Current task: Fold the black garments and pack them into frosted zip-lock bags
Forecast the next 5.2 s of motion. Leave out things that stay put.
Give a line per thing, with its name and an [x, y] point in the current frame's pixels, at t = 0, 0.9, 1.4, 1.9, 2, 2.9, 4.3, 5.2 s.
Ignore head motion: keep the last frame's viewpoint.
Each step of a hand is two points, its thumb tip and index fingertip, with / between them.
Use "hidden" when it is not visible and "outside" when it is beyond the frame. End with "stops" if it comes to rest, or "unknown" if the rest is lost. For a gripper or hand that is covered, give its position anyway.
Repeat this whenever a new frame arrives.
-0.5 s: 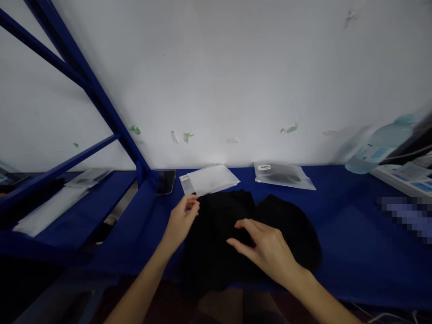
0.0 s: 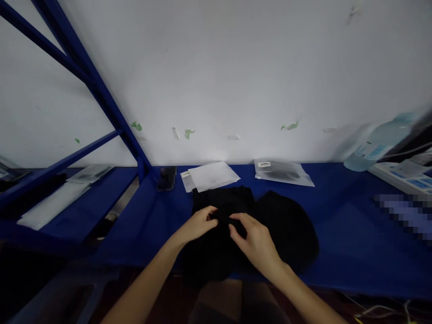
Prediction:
black garment: [223, 221] [224, 222] [237, 227] [241, 227] [239, 227] [239, 232] [239, 226] [243, 226]
left hand: [218, 221]/[223, 212] [204, 207]/[205, 199] [203, 206]/[202, 201] [198, 203]/[198, 200] [198, 202]/[198, 199] [190, 250]/[192, 251] [199, 199]/[200, 188] [201, 210]/[199, 197]
right hand: [233, 224]/[230, 218] [252, 220]/[252, 206] [281, 203]/[281, 202] [290, 203]/[291, 194] [274, 203]/[273, 195] [290, 242]/[276, 235] [277, 202]/[275, 198] [301, 197]/[297, 192]

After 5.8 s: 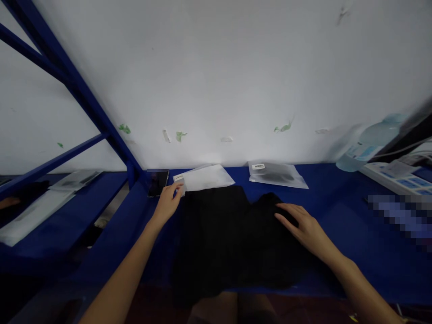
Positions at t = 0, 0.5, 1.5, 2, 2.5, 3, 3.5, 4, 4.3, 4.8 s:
frosted zip-lock bag: [207, 178] [202, 177] [197, 178] stops
frosted zip-lock bag with barcode label: [277, 175] [277, 175] [272, 171] [245, 176] [238, 200] [238, 201] [237, 200] [238, 199] [239, 198] [244, 199]
left hand: [183, 188]/[186, 185] [178, 183]/[184, 184] [197, 212]/[198, 199] [203, 203]/[211, 208] [216, 215]/[217, 223] [216, 217]/[211, 224] [210, 213]/[205, 221] [216, 214]/[212, 209] [218, 212]/[221, 213] [222, 200]/[221, 202]
right hand: [277, 216]/[275, 206] [288, 204]/[286, 199] [273, 174]/[273, 176] [262, 178]/[259, 173] [231, 221]/[230, 225] [220, 217]/[221, 223] [267, 203]/[267, 206] [267, 205]/[265, 207] [267, 204]/[265, 209] [252, 215]/[247, 208]

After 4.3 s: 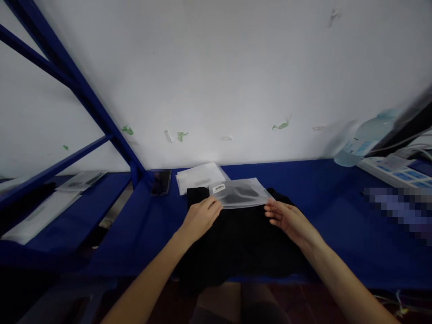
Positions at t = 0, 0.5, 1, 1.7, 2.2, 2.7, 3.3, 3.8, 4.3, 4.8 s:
frosted zip-lock bag with barcode label: [240, 193] [245, 194] [240, 192] [208, 172] [202, 177] stops
black garment: [243, 192] [241, 199] [239, 200] [228, 215] [224, 217] [224, 216] [231, 224] [223, 228] [235, 228] [232, 229]
left hand: [221, 207]/[223, 208] [224, 195]/[223, 198] [216, 193]/[217, 206] [195, 165]/[197, 167] [207, 212]/[213, 201] [216, 215]/[219, 198] [198, 209]/[198, 207] [194, 210]/[195, 211] [187, 208]/[186, 199] [183, 217]/[184, 216]
right hand: [267, 199]/[265, 204] [253, 209]/[248, 203] [244, 199]/[240, 194] [235, 228]/[232, 226] [227, 236]/[231, 219] [233, 220]/[230, 214] [270, 210]/[272, 200] [244, 212]/[239, 208] [292, 205]/[288, 198] [277, 218]/[272, 213]

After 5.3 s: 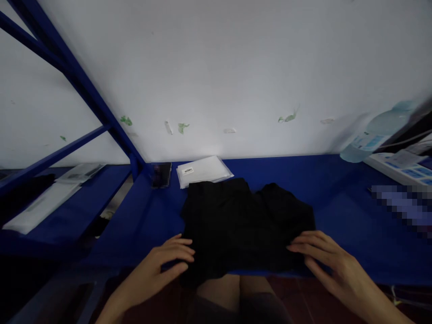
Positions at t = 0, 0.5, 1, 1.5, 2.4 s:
black garment: [238, 229] [232, 226] [230, 222] [239, 224] [237, 224]
left hand: [186, 264]/[195, 262] [183, 215]/[192, 207] [185, 189]/[186, 188] [206, 225]/[205, 201] unknown
right hand: [302, 255]/[289, 249] [252, 216]/[251, 213] [255, 180]/[252, 182] [289, 218]/[282, 207] [281, 196]/[275, 186]

